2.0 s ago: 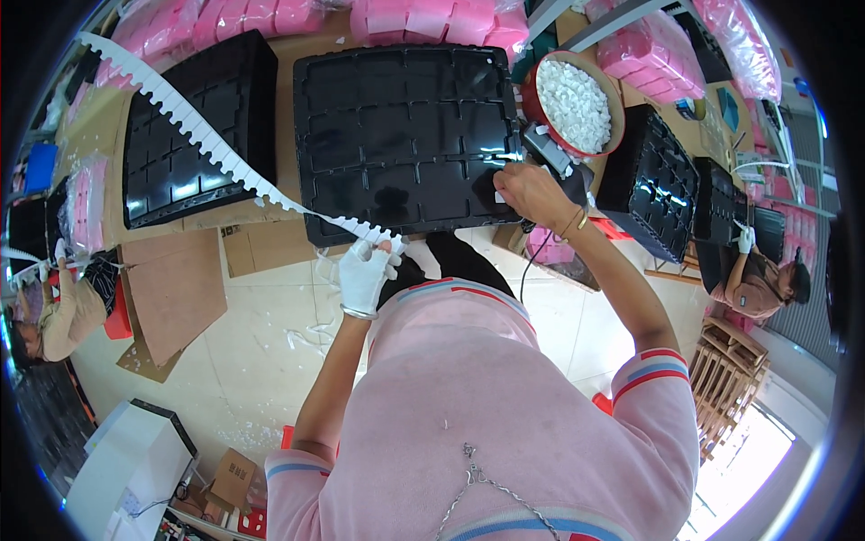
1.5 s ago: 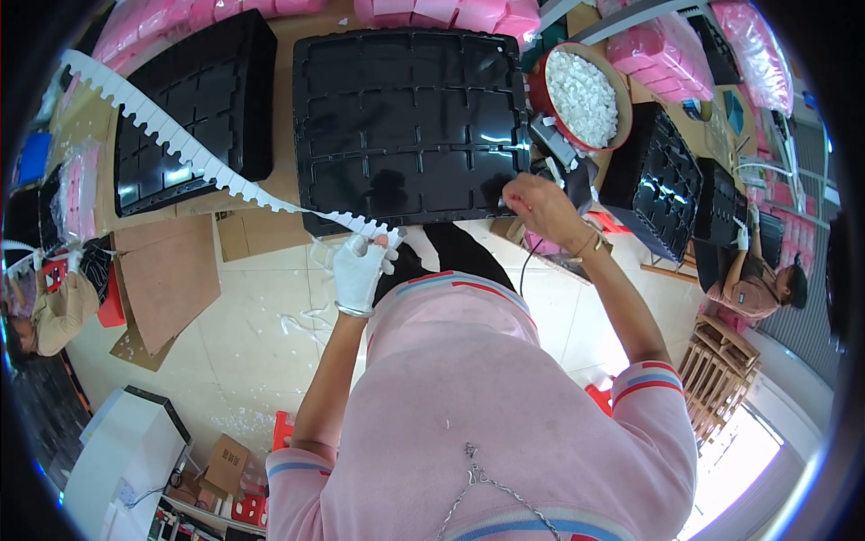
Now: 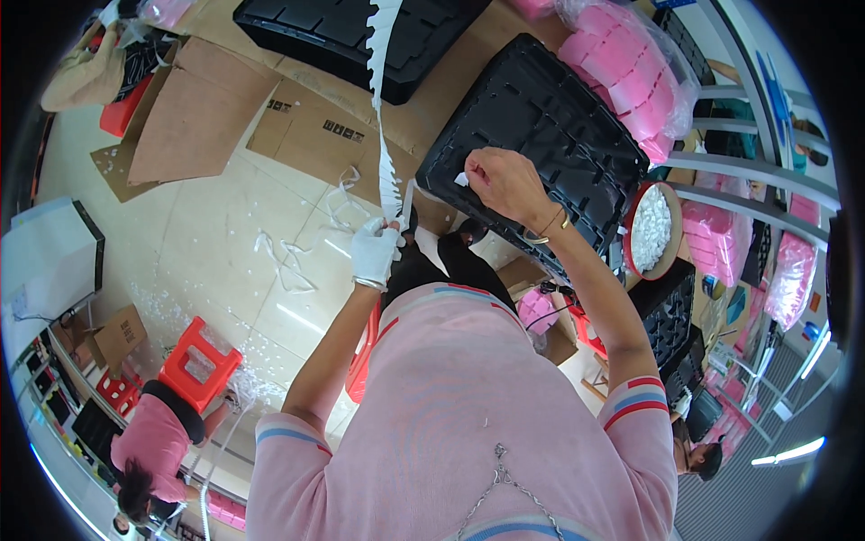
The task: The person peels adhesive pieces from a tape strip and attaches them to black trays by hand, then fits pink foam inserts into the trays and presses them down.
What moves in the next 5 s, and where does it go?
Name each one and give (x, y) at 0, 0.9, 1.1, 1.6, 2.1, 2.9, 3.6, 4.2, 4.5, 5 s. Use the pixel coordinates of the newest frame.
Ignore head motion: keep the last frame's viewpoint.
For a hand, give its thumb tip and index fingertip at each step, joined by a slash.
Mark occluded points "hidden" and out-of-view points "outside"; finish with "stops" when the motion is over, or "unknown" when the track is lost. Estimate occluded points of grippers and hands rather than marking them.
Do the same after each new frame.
white notched adhesive tape strip: (378, 95) (359, 103) (415, 103) (437, 93) (408, 65) (214, 81) (319, 15) (337, 27) (406, 51) (402, 53)
small white adhesive piece: hidden hidden hidden hidden (521, 229) (622, 158) (613, 164) hidden hidden hidden
left hand: (396, 223)/(400, 228) (419, 219)/(416, 210) (448, 222)/(447, 214) (488, 232)/(489, 222) (489, 213)/(488, 216) (389, 222)/(392, 223) (392, 201)/(393, 205) (413, 196)/(404, 188) (451, 188)/(440, 175) (482, 189)/(473, 174)
right hand: (477, 173)/(476, 174) (474, 209)/(476, 206) (477, 232)/(482, 227) (512, 227)/(514, 221) (534, 228)/(535, 222) (630, 158)/(631, 155) (621, 160)/(621, 157) (656, 221)/(657, 217) (656, 217)/(657, 219) (501, 184)/(500, 172)

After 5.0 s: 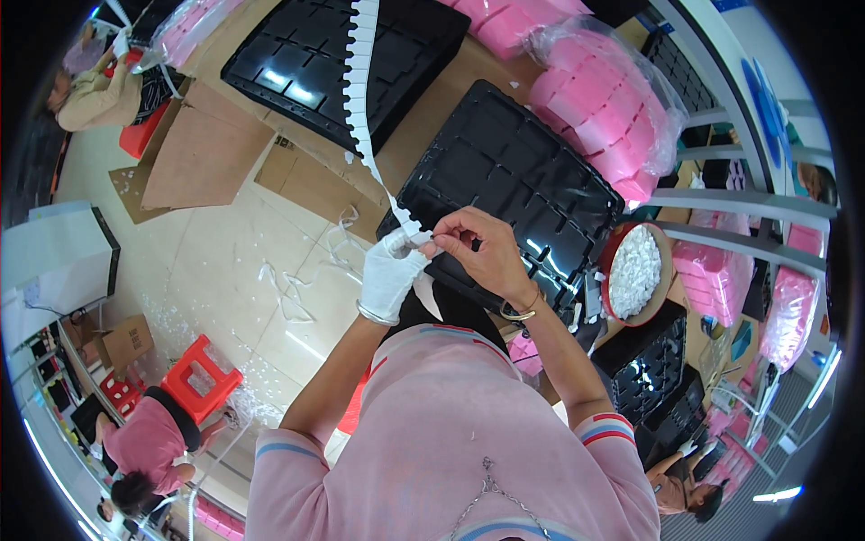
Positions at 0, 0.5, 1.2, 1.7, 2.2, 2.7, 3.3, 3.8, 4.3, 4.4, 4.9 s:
white notched adhesive tape strip: (358, 115) (304, 101) (360, 104) (336, 104) (355, 97) (350, 7) (359, 48) stops
pink foam insert sheet: hidden hidden hidden hidden hidden hidden (595, 109) (600, 107) (550, 154) (539, 171) (512, 215)
small white adhesive piece: (427, 238) (468, 153) (490, 115) (488, 116) (497, 118) hidden hidden hidden hidden hidden hidden
left hand: (429, 246)/(423, 230) (355, 232)/(357, 228) (350, 244)/(350, 247) (356, 236)/(356, 240) (352, 234)/(353, 236) (347, 203)/(344, 198) (517, 76)/(509, 79) (514, 64)/(510, 68) (444, 137)/(456, 127) (430, 154)/(443, 146) (400, 209)/(412, 203)
right hand: (442, 242)/(443, 230) (483, 152)/(485, 147) (500, 107)/(499, 105) (498, 107)/(496, 97) (517, 119)/(513, 114) (644, 258)/(645, 253) (606, 166)/(619, 156) (635, 162)/(637, 160) (591, 235)/(606, 224) (578, 258)/(596, 246) (541, 308)/(548, 303)

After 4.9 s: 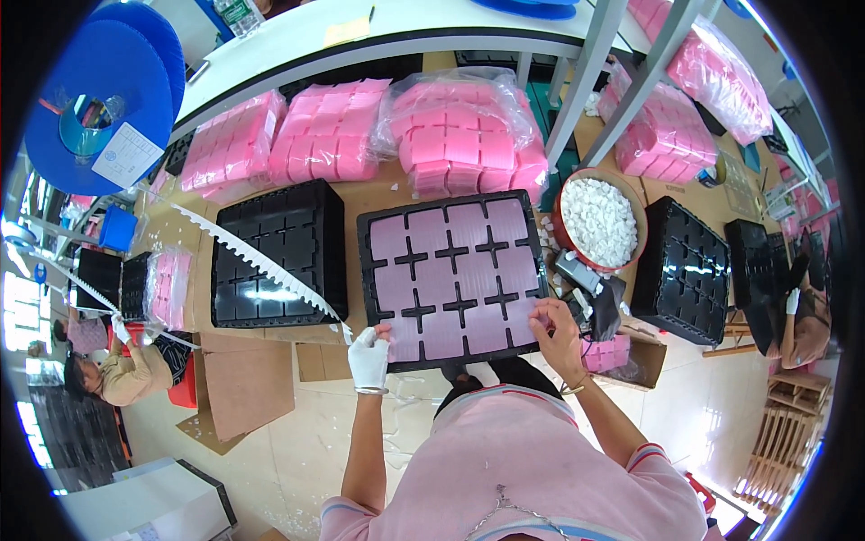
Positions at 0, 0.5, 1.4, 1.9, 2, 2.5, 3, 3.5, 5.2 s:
left hand: (384, 337)/(389, 327) (385, 346)/(389, 335) (375, 368)/(377, 357) (376, 358)/(379, 343) (366, 338)/(368, 324) (385, 232)/(365, 228) (380, 252)/(370, 251) (385, 254)/(379, 252) (381, 229)/(390, 201)
right hand: (534, 323)/(536, 315) (536, 325)/(538, 318) (528, 344)/(511, 331) (542, 308)/(540, 288) (541, 271)/(541, 253) (519, 232)/(532, 222) (517, 237)/(525, 233) (518, 235)/(524, 232) (520, 234)/(528, 212)

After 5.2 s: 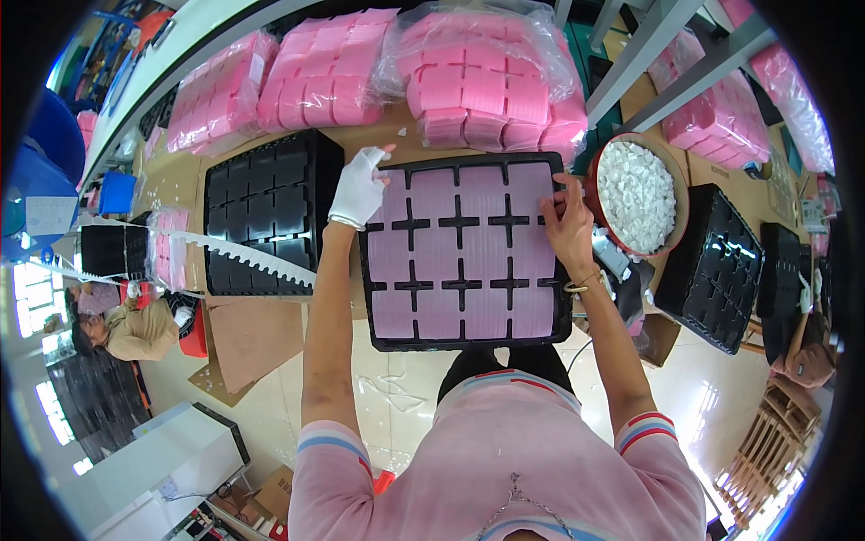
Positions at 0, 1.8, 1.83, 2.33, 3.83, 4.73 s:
black plastic tray: (462, 253) (462, 253) (462, 253) (462, 253) (427, 289) (198, 272)
pink foam insert sheet: (462, 252) (465, 260) (465, 260) (465, 260) (435, 263) hidden
left hand: (383, 182)/(394, 150) (407, 214)/(379, 187) (407, 215)/(379, 187) (441, 330)/(430, 287) (391, 329)/(399, 310) (240, 311)/(255, 304)
right hand: (547, 201)/(559, 178) (510, 195)/(535, 163) (511, 195)/(535, 163) (517, 331)/(531, 295) (537, 355)/(528, 361) (414, 242)/(397, 232)

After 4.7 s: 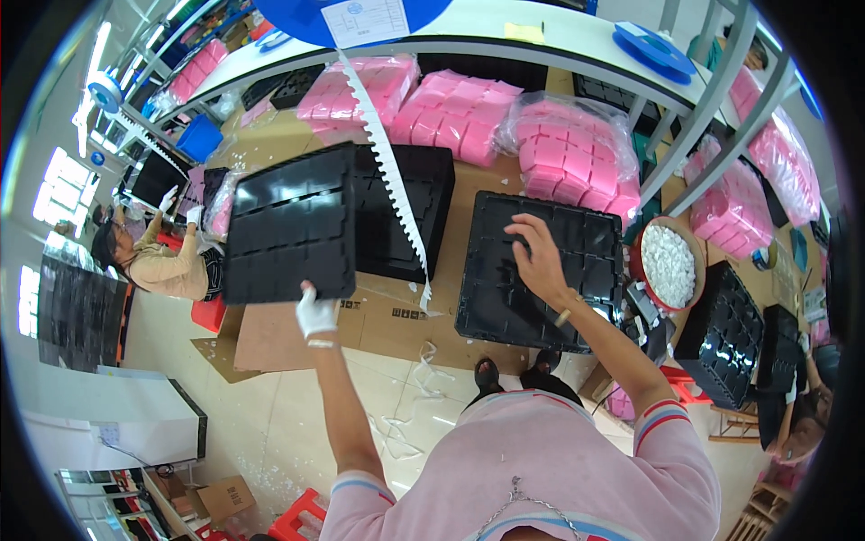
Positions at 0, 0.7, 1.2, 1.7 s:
black plastic tray: (291, 226) (362, 207) (373, 202) (373, 202)
left hand: (311, 280)/(324, 284) (379, 261)/(353, 277) (382, 261)/(335, 271) (419, 316)/(414, 297)
right hand: (521, 244)/(514, 231) (424, 241)/(428, 210) (428, 243)/(432, 208) (418, 282)/(410, 275)

